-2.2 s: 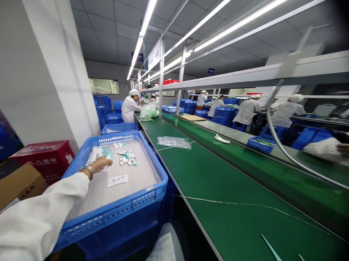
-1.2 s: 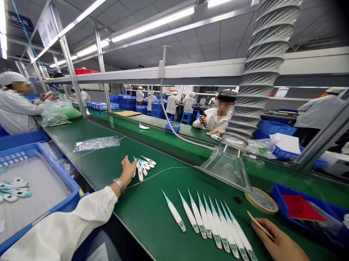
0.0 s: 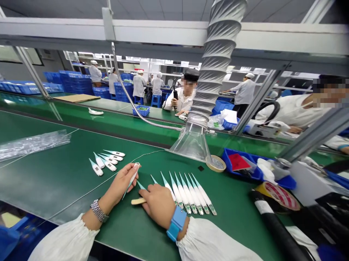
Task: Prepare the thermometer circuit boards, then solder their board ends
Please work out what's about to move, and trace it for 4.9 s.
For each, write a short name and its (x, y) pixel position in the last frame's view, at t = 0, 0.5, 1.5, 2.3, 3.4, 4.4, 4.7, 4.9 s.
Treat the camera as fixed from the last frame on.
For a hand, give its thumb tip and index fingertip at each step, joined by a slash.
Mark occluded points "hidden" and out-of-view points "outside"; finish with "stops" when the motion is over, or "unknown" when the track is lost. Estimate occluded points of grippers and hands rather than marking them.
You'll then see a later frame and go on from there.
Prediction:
wooden-handled pick tool: (139, 201) (214, 189) (202, 188) (198, 186) (199, 189) (187, 180) stops
white thermometer with teal tip: (131, 179) (166, 180) (166, 186) (166, 187) (165, 183) (172, 184) stops
white thermometer with exposed circuit board: (143, 189) (163, 199) stops
left hand: (141, 165)/(140, 167) (174, 174)/(174, 177) (175, 184)/(179, 184) (175, 184)/(180, 184) (174, 181)/(179, 179) (179, 181)/(178, 189) (179, 183)/(176, 193) (179, 184)/(177, 195)
right hand: (143, 201)/(142, 197) (202, 178)/(189, 174) (183, 183)/(179, 184) (183, 183)/(178, 183) (182, 184)/(179, 182) (182, 180)/(178, 177) (179, 181)/(176, 181) (179, 180)/(176, 180)

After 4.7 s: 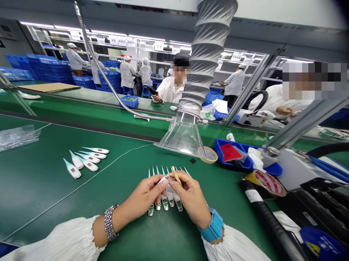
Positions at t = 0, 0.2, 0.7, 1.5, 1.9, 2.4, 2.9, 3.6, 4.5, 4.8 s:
wooden-handled pick tool: (176, 176) (178, 175) (177, 175) (176, 174) (175, 173) (201, 173) (197, 173) (176, 177) (175, 180) (173, 181)
white thermometer with teal tip: (160, 182) (162, 182) (161, 187) (161, 187) (160, 187) (153, 191) (147, 172) (144, 196) (149, 195) (149, 195)
left hand: (169, 181)/(166, 192) (169, 182)/(168, 193) (171, 183)/(175, 180) (172, 180)/(168, 192) (173, 182)/(170, 191) (163, 174)/(168, 176) (154, 166)/(154, 170) (151, 195)/(150, 191) (145, 182)/(147, 167) (70, 174)/(84, 170)
right hand: (169, 179)/(166, 178) (169, 177)/(166, 177) (169, 177)/(166, 180) (169, 175)/(168, 180) (170, 174)/(167, 179) (198, 167)/(181, 170) (193, 167)/(182, 172) (175, 178)/(168, 176) (171, 181)/(170, 180) (169, 183)/(167, 182)

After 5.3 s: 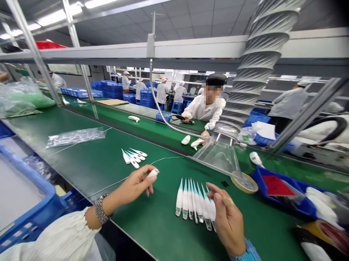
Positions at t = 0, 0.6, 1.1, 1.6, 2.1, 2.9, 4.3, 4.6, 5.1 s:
wooden-handled pick tool: (217, 196) (228, 203) (222, 201) (220, 197) (218, 196) (219, 208) (204, 191) (203, 190) (207, 189)
white thermometer with teal tip: (152, 175) (181, 197) (184, 196) (185, 192) (186, 192) (184, 189) (184, 204) stops
left hand: (156, 176)/(157, 174) (195, 189)/(192, 200) (195, 189)/(193, 199) (193, 191)/(195, 198) (193, 191)/(195, 197) (193, 186)/(191, 192) (200, 193)/(195, 205) (197, 193)/(194, 203) (196, 191)/(196, 198)
right hand: (215, 196)/(206, 186) (210, 191)/(207, 192) (206, 192)/(201, 194) (205, 190)/(201, 192) (204, 190)/(200, 192) (203, 196)/(198, 196) (197, 190)/(196, 195) (198, 190)/(195, 194) (202, 188)/(198, 188)

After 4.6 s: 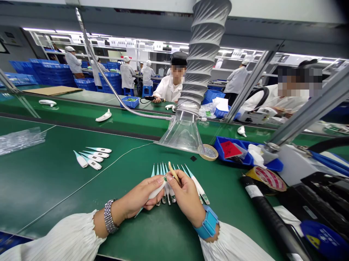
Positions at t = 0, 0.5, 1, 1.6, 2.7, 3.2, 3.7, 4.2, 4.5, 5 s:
wooden-handled pick tool: (173, 173) (176, 170) (194, 170) (178, 203) (213, 186) (186, 180) (190, 179) (184, 176) stops
white thermometer with teal tip: (155, 192) (154, 191) (152, 190) (153, 214) (151, 190) stops
white thermometer with teal tip: (81, 160) (81, 160) (81, 160) (81, 160) (77, 164) (121, 179) (152, 173) (149, 175) stops
left hand: (166, 178)/(165, 188) (165, 176)/(167, 182) (163, 175)/(169, 174) (171, 209)/(179, 192) (77, 165)/(86, 165) (134, 163)/(142, 166) (160, 171)/(163, 169) (159, 174)/(163, 171) stops
right hand: (167, 174)/(166, 178) (170, 172)/(168, 172) (191, 166)/(182, 172) (169, 201)/(166, 204) (201, 184)/(199, 180) (170, 170)/(161, 176) (171, 170)/(166, 170) (165, 172)/(163, 173) stops

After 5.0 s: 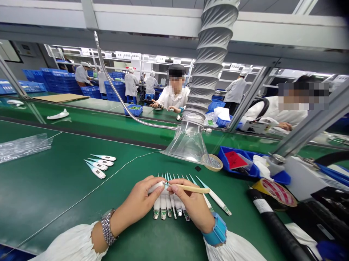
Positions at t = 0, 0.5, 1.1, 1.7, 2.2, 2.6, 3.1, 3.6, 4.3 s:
wooden-handled pick tool: (190, 188) (190, 193) (193, 206) (180, 180) (183, 178) (198, 178) (194, 179) (195, 180) (189, 186)
white thermometer with teal tip: (155, 187) (156, 187) (157, 185) (164, 191) (165, 190) (158, 191) (134, 196) (152, 200) (152, 200)
white thermometer with teal tip: (97, 171) (97, 171) (97, 171) (97, 171) (97, 171) (97, 171) (97, 171) (97, 171) (128, 186)
left hand: (164, 186)/(169, 181) (163, 186)/(168, 182) (165, 182)/(163, 183) (171, 189)/(176, 186) (171, 188)/(174, 185) (166, 182)/(164, 183) (145, 192)/(139, 197) (122, 172)/(129, 170) (135, 180)/(135, 178)
right hand: (171, 183)/(168, 183) (170, 187)/(166, 186) (174, 189)/(168, 193) (170, 184)/(166, 185) (174, 179)/(171, 179) (191, 176)/(180, 177) (187, 180)/(177, 181) (187, 181)/(178, 181) (180, 183)/(170, 185)

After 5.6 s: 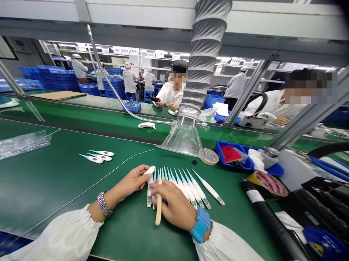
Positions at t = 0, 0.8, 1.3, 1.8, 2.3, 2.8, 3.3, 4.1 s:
wooden-handled pick tool: (159, 201) (176, 196) (182, 182) (180, 179) (180, 180) (181, 180) (181, 181) (177, 192)
left hand: (155, 173)/(154, 172) (156, 175)/(154, 171) (157, 176)/(159, 173) (156, 177)/(160, 177) (157, 179)/(161, 181) (156, 177)/(160, 176) (157, 175)/(159, 173) (156, 172)/(158, 170)
right hand: (155, 199)/(152, 199) (162, 188)/(155, 186) (167, 176)/(163, 173) (167, 176)/(163, 174) (167, 178)/(162, 175) (166, 178)/(162, 175) (167, 178)/(162, 176) (164, 183)/(156, 178)

